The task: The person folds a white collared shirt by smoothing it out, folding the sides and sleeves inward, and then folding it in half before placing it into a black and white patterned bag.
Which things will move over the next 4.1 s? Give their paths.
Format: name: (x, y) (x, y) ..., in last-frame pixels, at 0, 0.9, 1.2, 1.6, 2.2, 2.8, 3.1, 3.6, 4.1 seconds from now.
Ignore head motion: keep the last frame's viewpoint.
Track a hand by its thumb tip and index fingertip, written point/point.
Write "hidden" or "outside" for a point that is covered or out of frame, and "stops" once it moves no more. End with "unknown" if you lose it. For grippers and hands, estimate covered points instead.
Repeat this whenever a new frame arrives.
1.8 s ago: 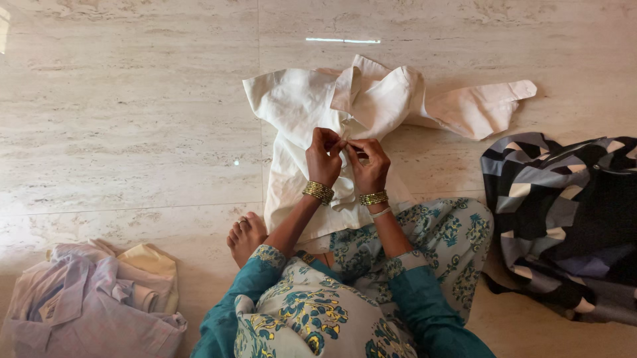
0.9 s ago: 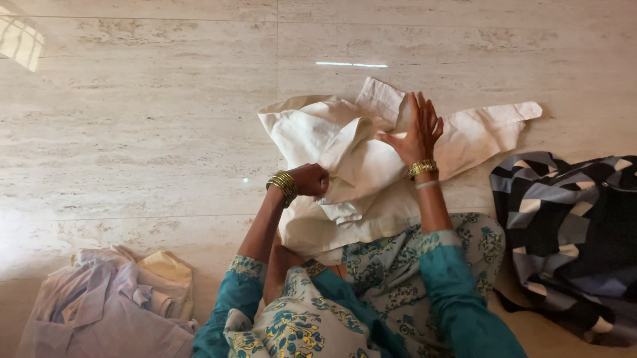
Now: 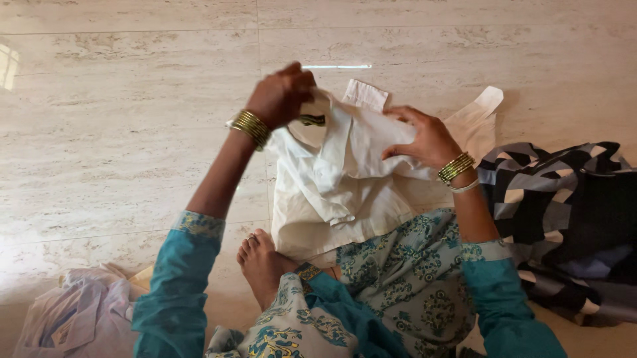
white collared shirt: (348, 167) (316, 173) (310, 162) (328, 69) (332, 11) (338, 121) (339, 128) (334, 140) (335, 138)
left hand: (311, 95)/(311, 93) (291, 103)/(289, 97) (221, 84)/(225, 86) unknown
right hand: (390, 142)/(396, 113) (340, 208)/(344, 158) (363, 168)/(361, 147) (441, 42)/(447, 25) (448, 31)/(440, 9) (407, 177)/(402, 143) (407, 178)/(402, 163) (372, 211)/(371, 208) (421, 155)/(422, 156)

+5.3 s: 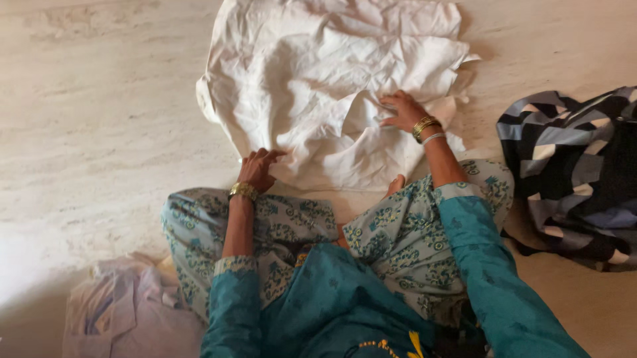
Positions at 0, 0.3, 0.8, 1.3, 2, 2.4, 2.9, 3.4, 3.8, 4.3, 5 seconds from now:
white collared shirt: (333, 89) (333, 92) (336, 94) (327, 83) (324, 103) (332, 100) (320, 74) (315, 75) (313, 83) (301, 72) (317, 75)
left hand: (266, 176)/(280, 158) (274, 165)/(280, 153) (278, 172)/(287, 165) (259, 141)/(263, 135) (265, 179)/(268, 170) (270, 181)/(269, 177) (238, 106)/(241, 104) (234, 133)/(224, 131) (245, 134)/(232, 130) (236, 114)/(225, 107) (283, 137)/(243, 114)
right hand: (384, 124)/(383, 100) (434, 136)/(432, 126) (427, 154)/(437, 131) (500, 134)/(504, 133) (416, 160)/(409, 134) (438, 137)/(442, 134) (450, 91)/(459, 74) (454, 91)/(467, 78) (440, 80)/(441, 58) (413, 74)/(416, 64) (329, 126)/(335, 98)

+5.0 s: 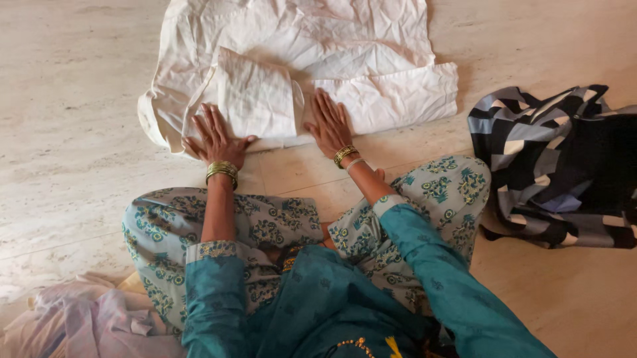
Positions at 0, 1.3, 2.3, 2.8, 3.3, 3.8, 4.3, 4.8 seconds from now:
white collared shirt: (299, 68) (306, 58) (305, 57) (296, 76) (287, 71) (275, 66) (287, 66) (279, 78)
left hand: (258, 134)/(210, 105) (256, 141)/(203, 109) (258, 139)/(203, 109) (222, 144)/(185, 110) (209, 132)/(201, 119) (204, 124)/(203, 120) (222, 127)/(209, 118) (219, 123)/(216, 114)
right hand: (309, 124)/(316, 94) (452, 121)/(450, 110) (403, 73)/(409, 58) (362, 107)/(360, 93) (322, 64)/(327, 61) (363, 14)/(367, 10) (361, 45)/(364, 49) (319, 91)/(315, 90)

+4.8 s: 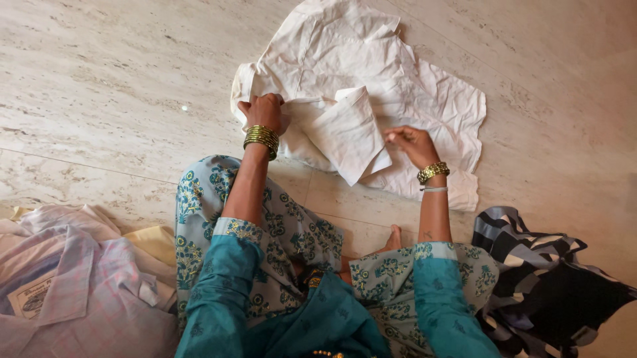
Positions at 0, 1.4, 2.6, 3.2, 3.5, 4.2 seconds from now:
left hand: (281, 116)/(282, 106) (285, 106)/(296, 99) (282, 112)/(296, 104) (312, 125)/(326, 109) (313, 112)/(317, 118) (337, 154)/(351, 122)
right hand: (389, 138)/(384, 135) (471, 202)/(474, 190) (475, 188)/(482, 189) (445, 195)/(461, 184) (455, 193)/(462, 192) (344, 146)/(358, 124)

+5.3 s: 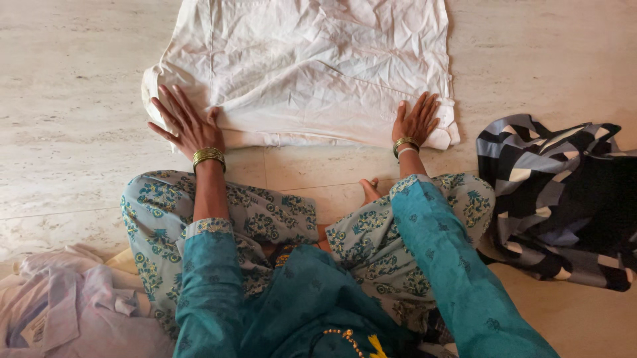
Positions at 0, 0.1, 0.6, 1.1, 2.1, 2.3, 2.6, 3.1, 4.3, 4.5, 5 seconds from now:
white collared shirt: (307, 74) (307, 71) (314, 70) (320, 87) (312, 88) (309, 81) (297, 87) (303, 99) (317, 117) (319, 124) (314, 143)
left hand: (219, 107)/(176, 84) (217, 105)/(172, 82) (248, 136)/(265, 113) (281, 151)/(271, 142) (287, 107)/(272, 75) (285, 106)/(270, 75) (284, 108)/(271, 77) (276, 102)/(266, 79) outside (53, 74)/(33, 56) (380, 185)/(381, 177)
right hand: (403, 102)/(428, 92) (403, 102)/(427, 92) (355, 145)/(355, 131) (363, 138)/(364, 133) (411, 47)/(430, 22) (378, 26)/outside (390, 34)/(389, 29) (409, 120)/(400, 105) (418, 98)/(417, 94) (412, 108)/(408, 105) (373, 142)/(335, 134)

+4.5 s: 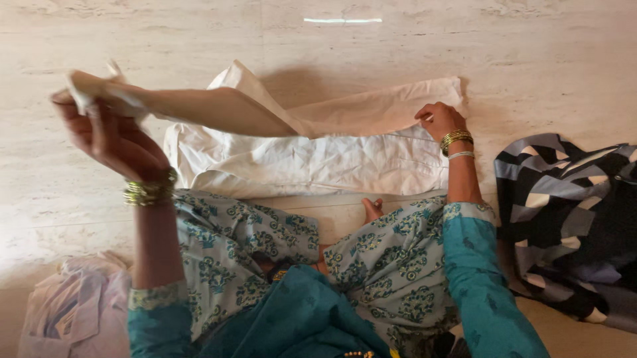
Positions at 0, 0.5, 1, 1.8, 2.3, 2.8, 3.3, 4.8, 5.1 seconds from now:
white collared shirt: (314, 137) (301, 153) (315, 142) (311, 141) (312, 135) (309, 130) stops
left hand: (96, 99)/(84, 87) (357, 193)/(360, 186) (236, 127)/(200, 115) (206, 103)/(206, 88) (217, 91)/(207, 71) (243, 123)/(255, 122) (214, 123)/(223, 116) (244, 126)/(253, 122) (251, 108)/(250, 108)
right hand: (421, 123)/(417, 120) (356, 153)/(329, 147) (408, 117)/(410, 125) (380, 146)/(392, 137) (381, 138)/(383, 131) (374, 125)/(374, 113) (410, 105)/(415, 97) (423, 137)/(416, 129) (442, 129)/(445, 136)

